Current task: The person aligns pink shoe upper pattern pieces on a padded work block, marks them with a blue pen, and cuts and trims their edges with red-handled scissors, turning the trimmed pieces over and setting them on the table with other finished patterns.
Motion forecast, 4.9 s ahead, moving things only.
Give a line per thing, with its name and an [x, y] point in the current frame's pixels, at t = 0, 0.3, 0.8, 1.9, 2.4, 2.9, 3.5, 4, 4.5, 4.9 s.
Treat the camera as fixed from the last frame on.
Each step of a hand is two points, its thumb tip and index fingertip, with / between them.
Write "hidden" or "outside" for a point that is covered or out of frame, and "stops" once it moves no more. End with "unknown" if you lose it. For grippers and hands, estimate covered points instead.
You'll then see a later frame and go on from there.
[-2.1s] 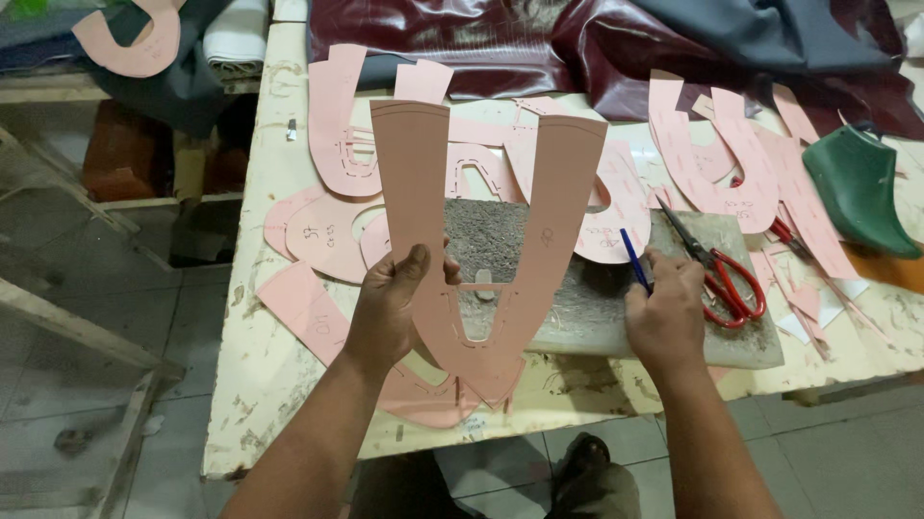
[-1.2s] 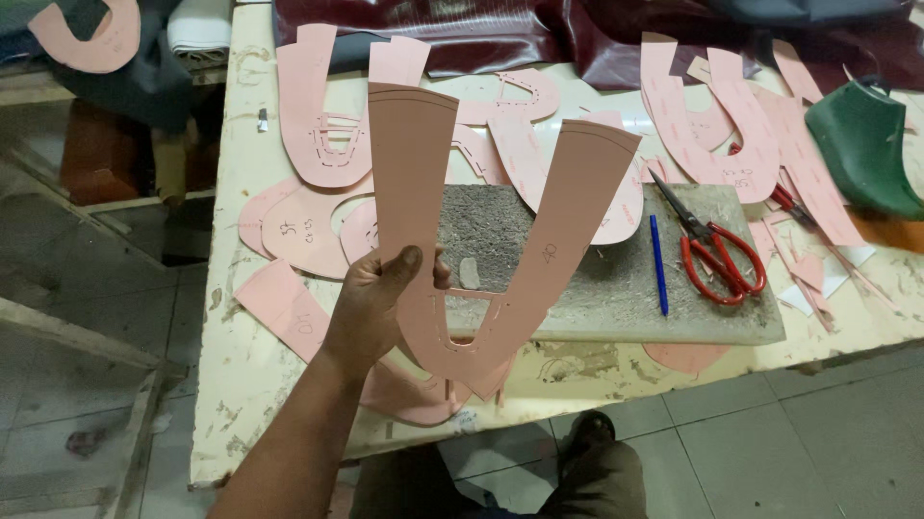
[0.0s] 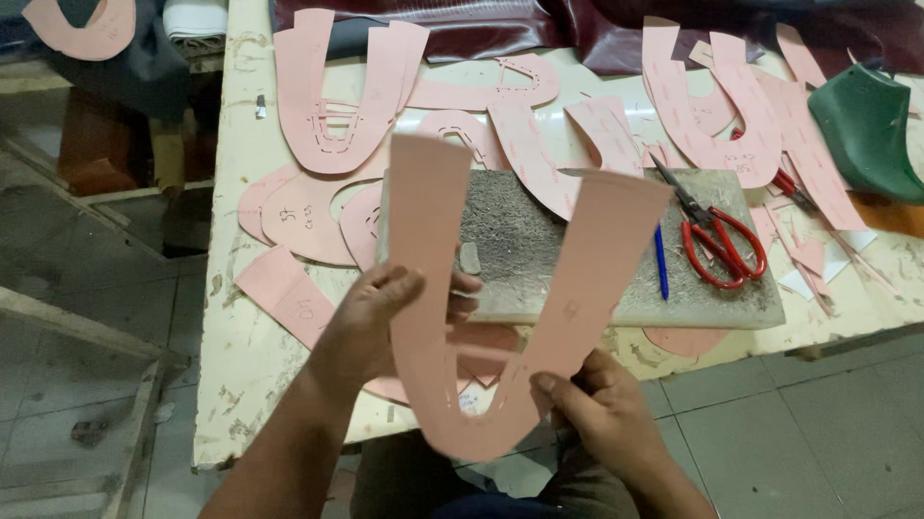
pink U-shaped shoe pattern marked 40: [484, 353] [451, 409] [434, 436] [451, 436] [448, 441] [449, 444] [447, 448] [446, 453] [447, 471] [446, 472]
red-handled scissors: [706, 226] [706, 223] [729, 216] [588, 442] [584, 446] [587, 453] [588, 454] [590, 461] [591, 465] [591, 468]
left hand: [416, 271]/[452, 265] [418, 288]/[454, 287] [457, 307]/[484, 303] [506, 381]/[537, 361] [505, 384]/[532, 356] [507, 392]/[538, 370] [505, 393]/[535, 370] [505, 399]/[535, 379] [510, 417]/[537, 401] [509, 420]/[538, 409]
right hand: [547, 379]/[542, 370] [687, 274]/[699, 256] [720, 251]/[739, 245] [571, 497]/[555, 444] [569, 493]/[554, 446] [577, 498]/[561, 453] [579, 499]/[563, 461] [582, 513]/[577, 475] [582, 511]/[573, 470] [583, 518]/[578, 478]

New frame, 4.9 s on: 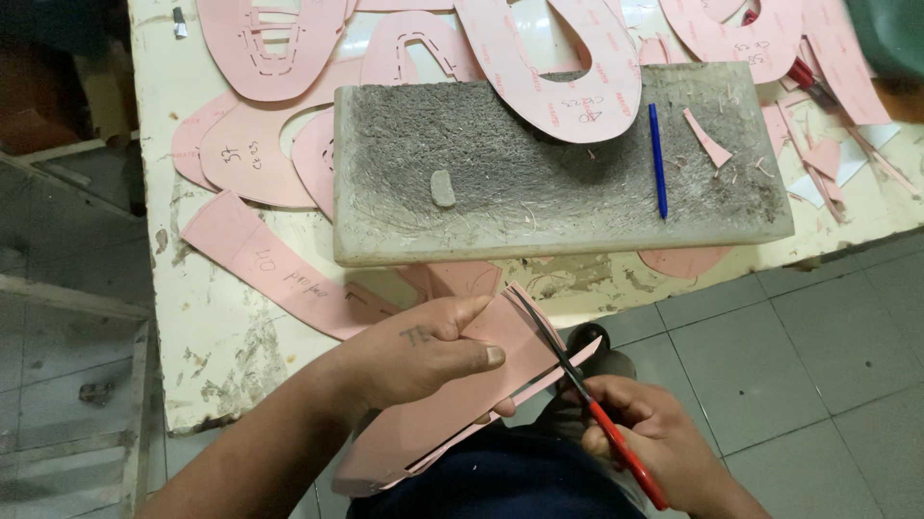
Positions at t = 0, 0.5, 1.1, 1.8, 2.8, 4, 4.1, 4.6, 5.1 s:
pink U-shaped shoe pattern marked 40: [435, 412] [435, 414] [436, 423] [436, 427] [439, 434] [360, 300] [349, 301] [307, 291] [318, 301]
red-handled scissors: [586, 396] [591, 401] [587, 402] [592, 403] [590, 402] [618, 306] [624, 310] [573, 377] [565, 378]
left hand: [497, 355]/[529, 339] [491, 364]/[528, 335] [501, 372]/[527, 358] [500, 381]/[526, 367] [502, 390]/[535, 371] [529, 359]/[516, 325] [516, 341]/[503, 320] [496, 304]/[509, 272] [489, 311]/[513, 265]
right hand: [580, 441]/[575, 402] [581, 444]/[583, 422] [578, 439]/[568, 404] [583, 444]/[582, 417] [582, 438]/[586, 417] [575, 343]/[584, 321] [586, 347]/[591, 324] [559, 405]/[542, 352] [548, 412]/[534, 365]

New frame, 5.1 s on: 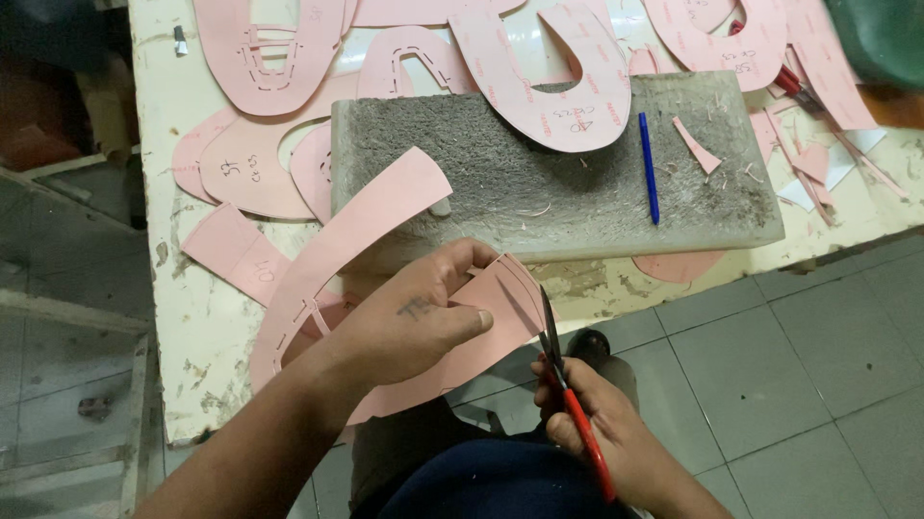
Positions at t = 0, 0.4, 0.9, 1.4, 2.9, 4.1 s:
left hand: [486, 320]/[510, 275] [486, 321]/[508, 277] [489, 319]/[509, 279] [487, 323]/[508, 279] [500, 322]/[529, 298] [497, 334]/[528, 306]
right hand: [548, 421]/[534, 374] [552, 419]/[535, 375] [548, 411]/[536, 375] [552, 415]/[539, 378] [553, 419]/[543, 391] [558, 427]/[551, 400]

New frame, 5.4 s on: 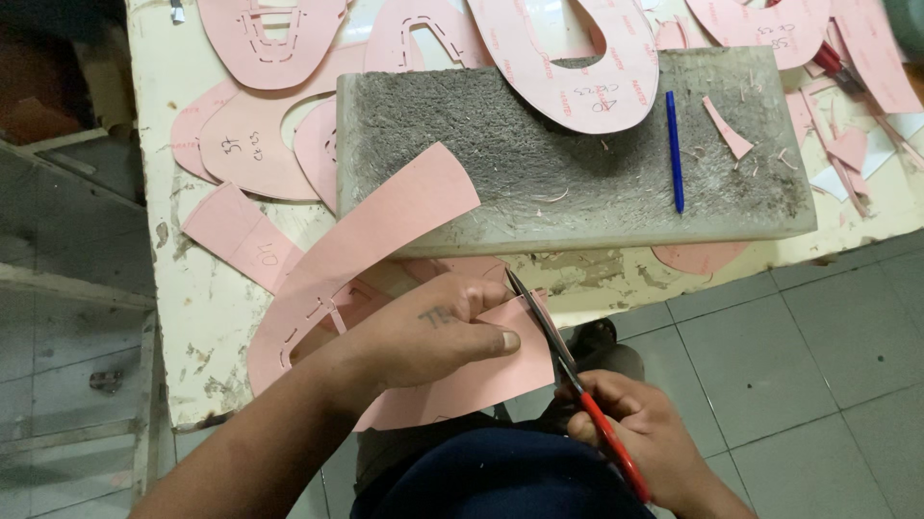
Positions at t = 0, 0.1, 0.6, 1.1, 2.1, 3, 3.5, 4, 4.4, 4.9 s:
pink U-shaped shoe pattern marked 40: [338, 314] [338, 315] [336, 317] [338, 316] [370, 318] [547, 290] [525, 143] [509, 149] [503, 143] [501, 143]
red-handled scissors: [580, 389] [580, 390] [585, 394] [611, 348] [586, 382] [783, 172] [715, 125] [708, 135] [709, 139] [634, 154]
left hand: [512, 345]/[538, 328] [512, 347]/[543, 324] [511, 351]/[548, 322] [528, 333]/[530, 323] [555, 360]/[567, 323] [504, 281]/[528, 263] [474, 138]/[482, 133] [451, 133]/[460, 126] [430, 126]/[442, 112] [433, 127]/[444, 119]
right hand: [568, 423]/[563, 398] [568, 423]/[568, 399] [571, 425]/[573, 409] [591, 393]/[580, 369] [578, 424]/[565, 394] [696, 205]/[730, 209] [674, 142]/[670, 140] [656, 158]/[662, 154] [655, 164]/[664, 152] [598, 183]/[618, 161]

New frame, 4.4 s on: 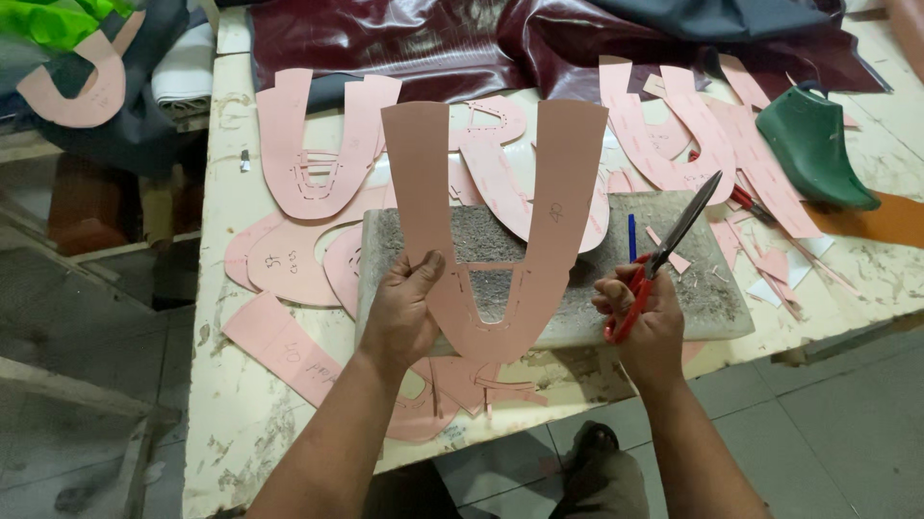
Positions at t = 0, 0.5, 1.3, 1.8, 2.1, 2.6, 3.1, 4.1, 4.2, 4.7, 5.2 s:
pink U-shaped shoe pattern marked 40: [491, 267] [490, 267] [507, 279] [506, 279] [508, 281] [511, 287] [512, 297] [536, 412] [535, 418] [528, 426] [525, 432]
red-handled scissors: [653, 264] [596, 275] [649, 276] [651, 278] [650, 278] [633, 282] [646, 276] [605, 416] [596, 420] [633, 415] [620, 414]
left hand: [434, 254]/[443, 245] [436, 256]/[445, 250] [461, 276]/[461, 272] [462, 275]/[465, 271] [462, 278]/[464, 276] [466, 283]/[472, 276] [470, 288]/[478, 275] [497, 339]/[541, 342] [508, 352]/[548, 366] [524, 368]/[548, 354] [531, 385]/[544, 368]
right hand: [614, 283]/[621, 273] [570, 297]/[584, 280] [587, 307]/[609, 293] [593, 305]/[610, 293] [590, 306]/[607, 292] [579, 317]/[602, 287] [599, 300]/[613, 286] [550, 443]/[558, 424] [544, 445]/[558, 433] [556, 434]/[576, 412] [554, 438]/[569, 414]

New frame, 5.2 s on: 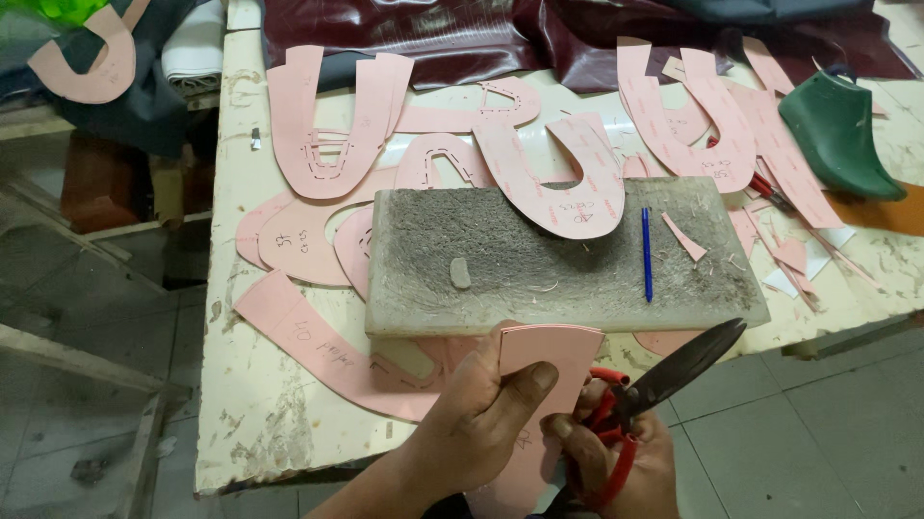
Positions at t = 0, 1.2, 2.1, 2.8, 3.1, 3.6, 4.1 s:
pink U-shaped shoe pattern marked 40: [537, 415] [536, 420] [557, 270] [516, 307] [510, 308] [502, 310] [504, 313]
red-handled scissors: [632, 401] [624, 397] [663, 382] [588, 388] [585, 390] [580, 396] [579, 402]
left hand: [547, 368]/[560, 352] [542, 373]/[563, 364] [506, 374]/[520, 361] [492, 394]/[515, 413] [501, 416]/[517, 413] [501, 413]/[505, 423] [503, 399]/[506, 405]
right hand: [565, 422]/[581, 400] [555, 423]/[577, 405] [588, 427]/[603, 400] [543, 427]/[552, 414] [541, 429]/[556, 424] [538, 423]/[537, 419] [535, 437]/[538, 432]

